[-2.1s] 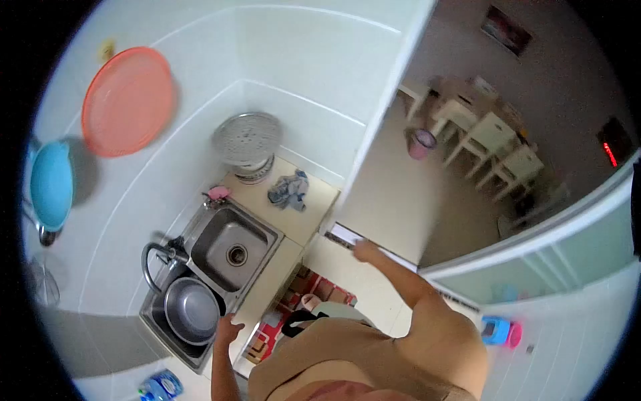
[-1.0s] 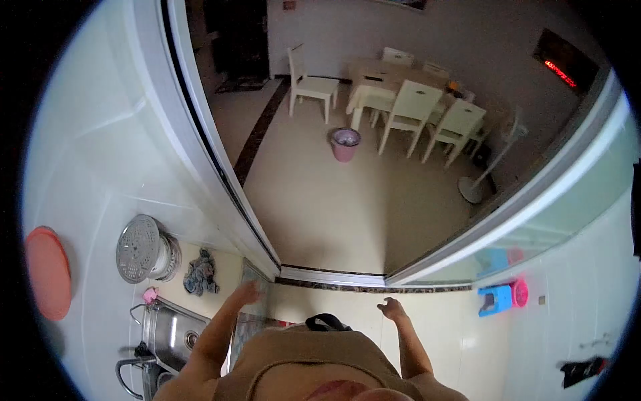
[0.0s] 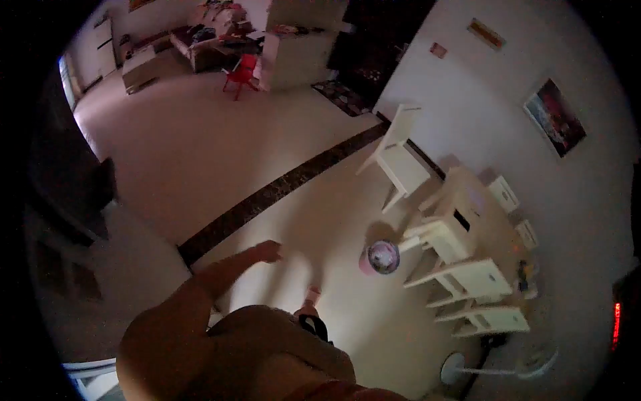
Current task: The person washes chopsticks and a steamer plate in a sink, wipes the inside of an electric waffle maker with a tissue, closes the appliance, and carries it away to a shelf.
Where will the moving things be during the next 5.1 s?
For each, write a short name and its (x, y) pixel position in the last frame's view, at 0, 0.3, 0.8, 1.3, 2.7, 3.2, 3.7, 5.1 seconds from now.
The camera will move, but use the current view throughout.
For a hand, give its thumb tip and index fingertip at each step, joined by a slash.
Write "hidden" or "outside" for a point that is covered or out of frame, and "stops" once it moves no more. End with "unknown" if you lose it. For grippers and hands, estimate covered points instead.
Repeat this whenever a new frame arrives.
left hand: (281, 260)/(277, 257) (220, 262)/(220, 261) (241, 203)/(236, 204) (283, 99)/(281, 100) (286, 28)/(285, 27) (282, 28)/(280, 28) (285, 25)/(282, 26) (279, 27)/(279, 29)
right hand: (347, 354)/(348, 354) (394, 272)/(397, 272) (361, 176)/(357, 175) (360, 153)/(359, 156) (327, 69)/(328, 71) (295, 26)/(293, 26) (286, 22)/(284, 20) (281, 27)/(280, 27)

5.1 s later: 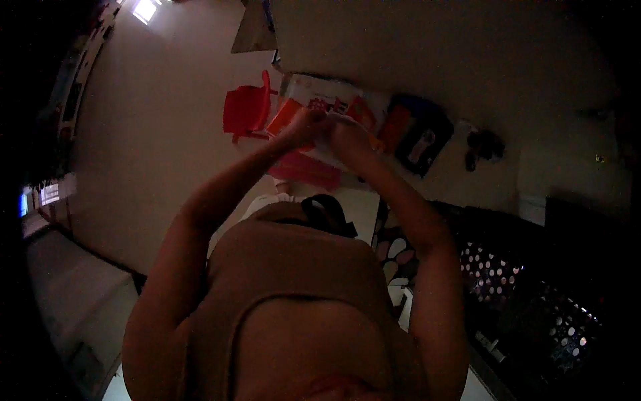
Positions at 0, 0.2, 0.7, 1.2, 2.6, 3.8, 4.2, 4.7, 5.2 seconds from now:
white paper tissue: (333, 122) (334, 119) (338, 125) (417, 145) (148, 358) outside outside outside (127, 391)
left hand: (327, 123)/(327, 123) (326, 123)/(327, 123) (327, 120)/(325, 123) (329, 147)/(331, 140) (144, 366)/(146, 360) outside outside outside (127, 392)/(127, 391)
right hand: (332, 132)/(330, 127) (329, 129)/(326, 121) (344, 137)/(343, 133) (446, 150)/(441, 145) (144, 346)/(142, 343) outside outside outside (119, 386)/(120, 386)

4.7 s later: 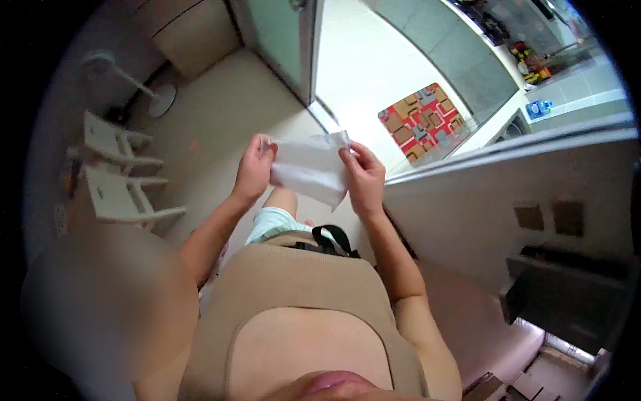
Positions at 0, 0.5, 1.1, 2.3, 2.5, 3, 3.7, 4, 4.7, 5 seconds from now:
white paper tissue: (309, 168) (392, 44) outside outside outside outside outside outside outside outside
left hand: (273, 144)/(274, 146) (386, 23)/(384, 29) outside outside outside outside outside outside outside outside
right hand: (344, 153)/(342, 147) (427, 49)/(422, 51) outside outside outside outside outside stops

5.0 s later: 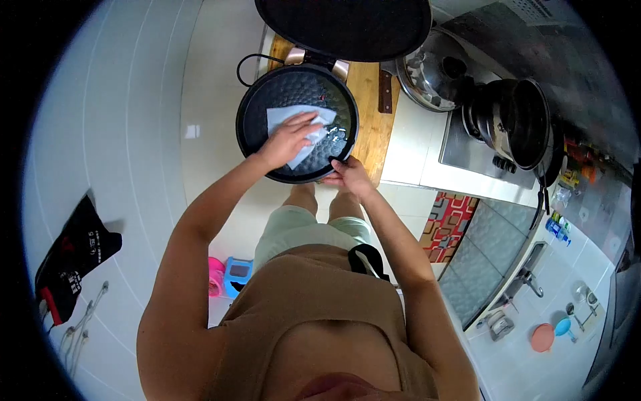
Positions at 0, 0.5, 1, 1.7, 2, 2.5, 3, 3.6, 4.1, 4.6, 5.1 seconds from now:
white paper tissue: (301, 128) (294, 136) (287, 102) (319, 96) (294, 128) (294, 138) (289, 132) (307, 120) (343, 146) (289, 165) (294, 165)
left hand: (309, 141)/(320, 125) (296, 133)/(298, 119) (285, 111)/(281, 96) (315, 99)/(326, 94) (306, 142)/(312, 137) (305, 149)/(297, 137) (284, 131)/(285, 119) (305, 130)/(307, 121) (337, 152)/(345, 147) (286, 168)/(290, 168) (290, 165)/(294, 158)

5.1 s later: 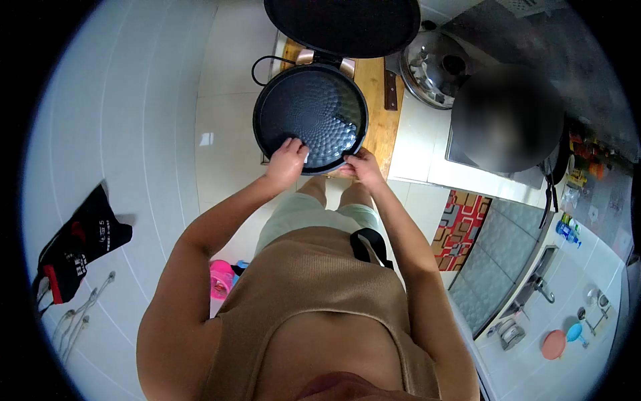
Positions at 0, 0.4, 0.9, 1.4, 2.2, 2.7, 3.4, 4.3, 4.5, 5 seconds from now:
white paper tissue: (303, 156) (275, 106) (313, 159) (285, 109) (284, 123) (342, 151) (283, 97) (309, 161) (279, 144) (259, 153)
left hand: (300, 156)/(304, 150) (271, 107)/(278, 102) (311, 161)/(316, 157) (280, 110)/(286, 97) (279, 128)/(286, 116) (336, 161)/(344, 156) (278, 100)/(278, 99) (306, 173)/(306, 169) (277, 158)/(276, 153) (268, 142)/(270, 138)

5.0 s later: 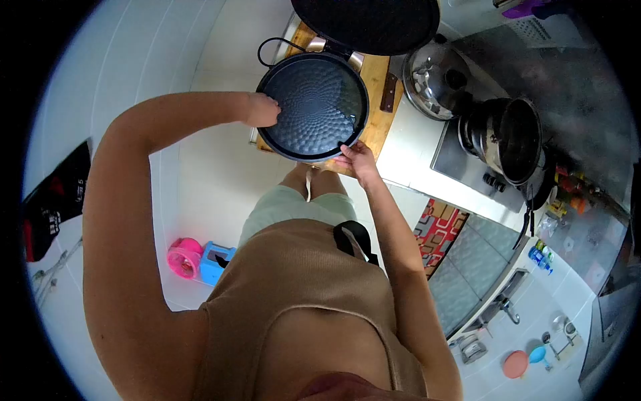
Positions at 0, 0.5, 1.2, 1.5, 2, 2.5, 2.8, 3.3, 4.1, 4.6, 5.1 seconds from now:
white paper tissue: (251, 130) (229, 136) (200, 224) (174, 265) (166, 306) hidden hidden hidden hidden hidden hidden
rose-gold electric waffle maker: (319, 97) (315, 92) (279, 126) (287, 128) (256, 157) (288, 124) (308, 108) stops
left hand: (261, 121)/(264, 118) (228, 136)/(231, 125) (195, 229)/(197, 219) (170, 272)/(170, 263) (169, 313)/(171, 310) (167, 271)/(172, 264) (169, 244)/(176, 242) (152, 238)/(162, 235) (144, 173)/(159, 166) (108, 154)/(126, 140) (106, 162)/(123, 151)
right hand: (343, 144)/(342, 141) outside (316, 154)/(320, 145) (290, 190)/(293, 179) (261, 203)/(263, 179) (287, 187)/(298, 170) (347, 96)/(364, 88) (385, 3)/(383, 6) (317, 36)/(330, 15) outside (232, 89)/(219, 118)

